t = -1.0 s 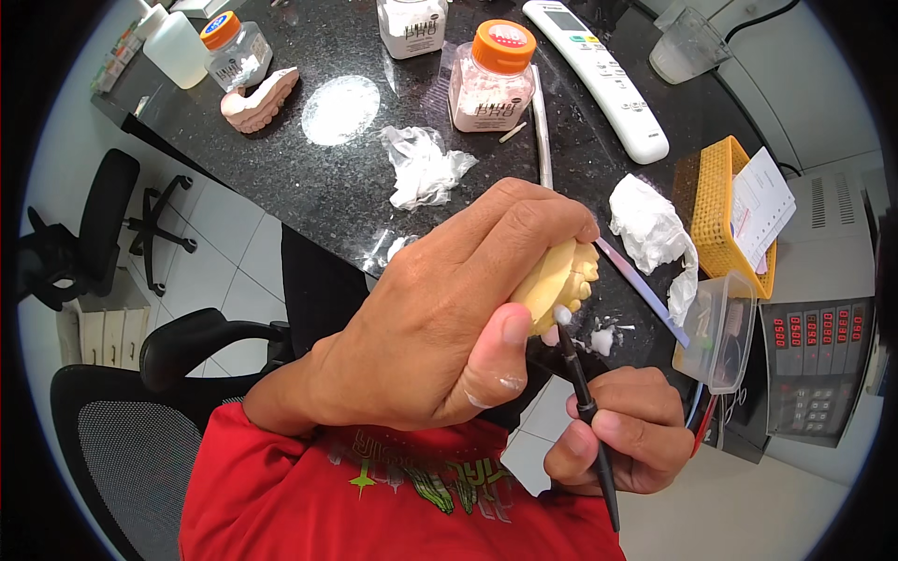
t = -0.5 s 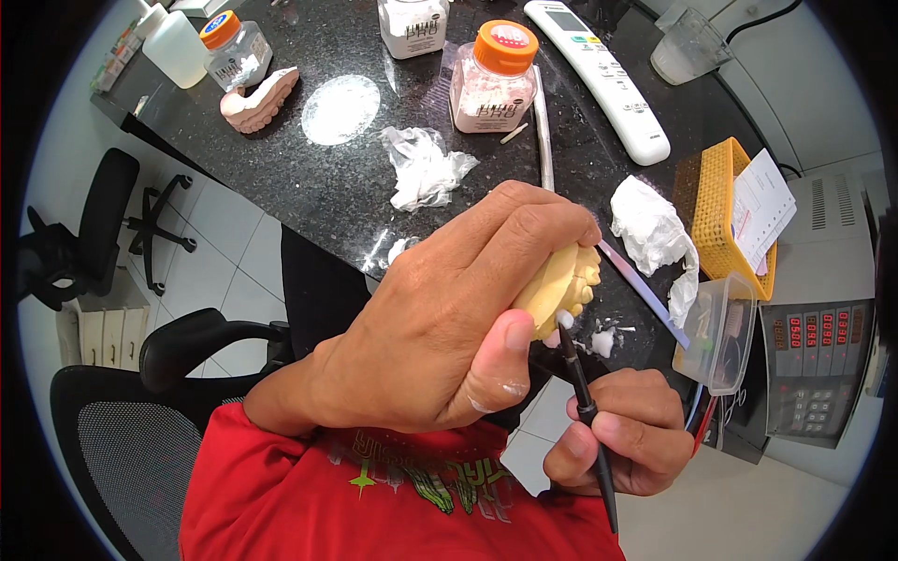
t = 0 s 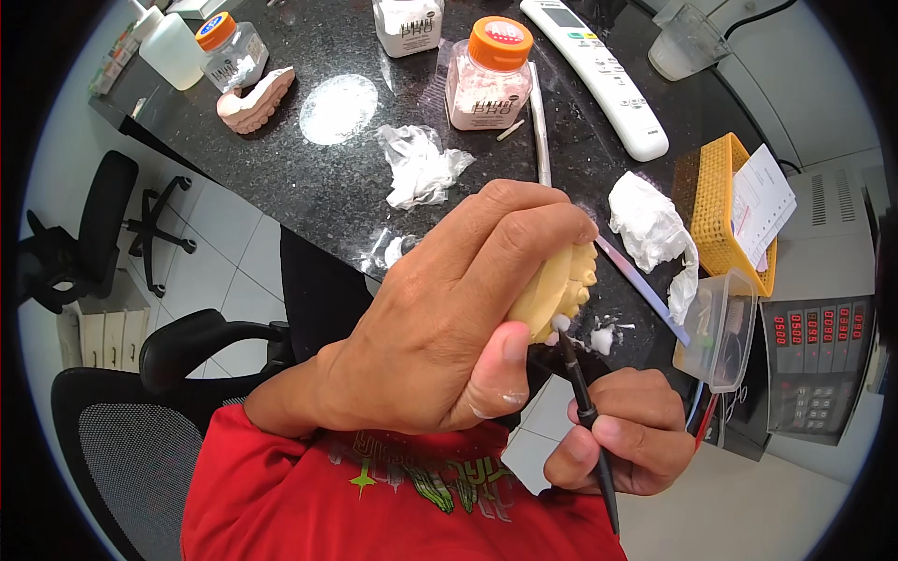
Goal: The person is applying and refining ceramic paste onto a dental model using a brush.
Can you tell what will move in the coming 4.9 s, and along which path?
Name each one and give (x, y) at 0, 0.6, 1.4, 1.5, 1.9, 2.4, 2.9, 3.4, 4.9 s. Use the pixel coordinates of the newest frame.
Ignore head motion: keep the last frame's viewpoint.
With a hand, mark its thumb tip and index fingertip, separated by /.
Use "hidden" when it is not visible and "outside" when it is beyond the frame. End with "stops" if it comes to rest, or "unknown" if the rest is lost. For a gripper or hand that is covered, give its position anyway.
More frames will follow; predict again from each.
yellow dental model: (556, 289) (553, 289) (543, 281) (543, 283) (545, 285) (544, 289) (543, 302) (546, 305) (541, 289)
black ceramic brush: (588, 419) (610, 423) (583, 413) (582, 415) (583, 416) (597, 423) (597, 422) (594, 425) (581, 420)
left hand: (550, 358)/(573, 222) (548, 351)/(570, 222) (534, 310)/(555, 222) (534, 313)/(556, 223) (533, 316)/(558, 225) (530, 340)/(561, 232) (520, 350)/(571, 243) (523, 353)/(573, 245) (533, 360)/(562, 221)
right hand: (541, 423)/(607, 423) (562, 427)/(627, 424) (527, 424)/(599, 422) (527, 425)/(599, 422) (527, 425)/(599, 423) (545, 427)/(614, 424) (553, 431)/(614, 422) (550, 434)/(609, 426) (537, 425)/(601, 425)

